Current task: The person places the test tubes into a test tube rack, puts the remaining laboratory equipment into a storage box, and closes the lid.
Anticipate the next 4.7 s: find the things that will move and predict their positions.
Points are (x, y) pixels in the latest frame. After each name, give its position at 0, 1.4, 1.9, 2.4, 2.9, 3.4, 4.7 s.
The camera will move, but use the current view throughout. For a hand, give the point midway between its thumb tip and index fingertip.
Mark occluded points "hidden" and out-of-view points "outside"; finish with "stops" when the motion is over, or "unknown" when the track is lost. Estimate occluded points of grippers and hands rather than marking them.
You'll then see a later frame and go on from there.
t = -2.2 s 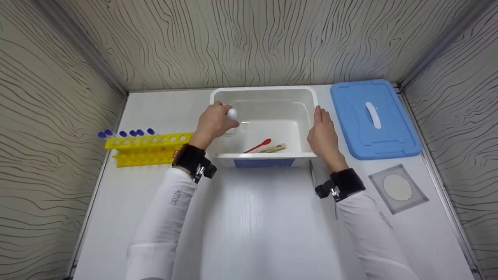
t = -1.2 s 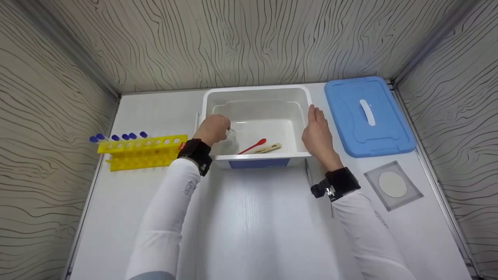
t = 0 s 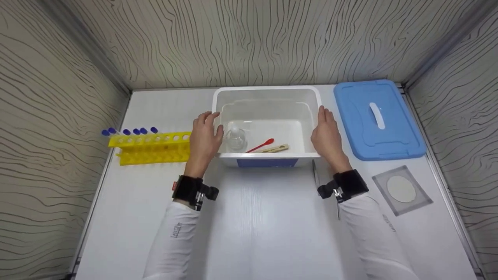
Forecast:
test tube brush: hidden (336, 185) (336, 185) (336, 185) (336, 185) (338, 181) (353, 149)
right hand: (326, 123) (330, 121) (350, 146) (347, 173) (341, 182) (342, 183) (355, 154)

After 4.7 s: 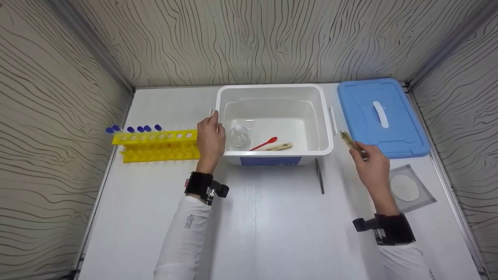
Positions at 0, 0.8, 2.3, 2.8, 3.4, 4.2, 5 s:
test tube brush: (357, 148) (337, 128) (302, 137) (300, 130) (289, 133) stops
right hand: (359, 153) (340, 133) (308, 145) (307, 138) (303, 133) (330, 116) (354, 141)

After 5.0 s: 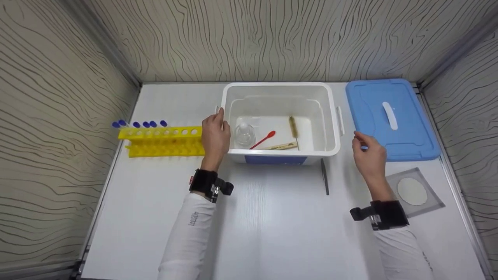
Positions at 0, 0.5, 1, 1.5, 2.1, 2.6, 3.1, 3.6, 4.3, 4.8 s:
metal tweezers: (324, 177) (324, 177) (324, 177) (325, 176) (325, 175) (334, 171) (345, 161) (358, 144) (345, 113) (325, 113)
right hand: (362, 142) (345, 160) (333, 170) (328, 172) (331, 174) (339, 172) (352, 161) (365, 143) (351, 114) (328, 116)

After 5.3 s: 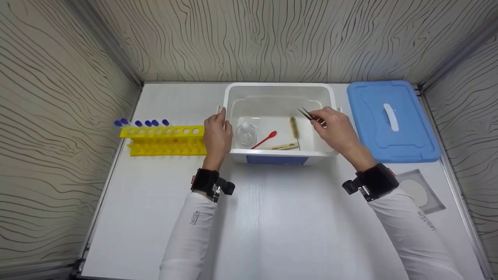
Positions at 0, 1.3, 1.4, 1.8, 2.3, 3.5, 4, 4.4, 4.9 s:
metal tweezers: (314, 120) (307, 129) (308, 130) (308, 132) (303, 139) stops
right hand: (316, 125) (307, 134) (307, 134) (311, 137) (308, 131) (360, 133) (398, 155) (411, 173) (419, 184)

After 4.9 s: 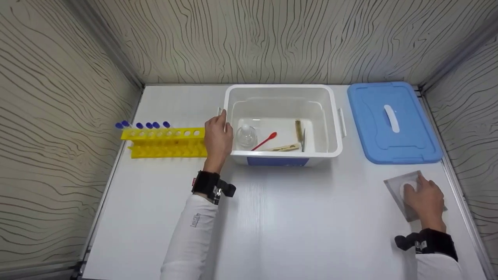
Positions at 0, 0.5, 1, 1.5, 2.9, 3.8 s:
square wire gauze with white center: (414, 194) (404, 192) (391, 193) (386, 193) (383, 175) (375, 116)
right hand: (421, 185) (409, 186) (395, 188) (394, 187) (394, 168) (397, 112)

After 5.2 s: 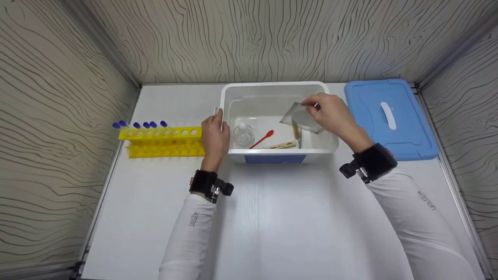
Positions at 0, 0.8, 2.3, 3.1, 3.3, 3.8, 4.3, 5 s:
square wire gauze with white center: (304, 117) (296, 127) (287, 133) stops
blue box lid with white handle: (388, 117) (388, 117) (388, 117) (388, 117) (388, 117) (389, 118) (386, 126) (382, 133)
right hand: (312, 113) (298, 124) (335, 112) (378, 144) (378, 148) (376, 155) (371, 164) (374, 162)

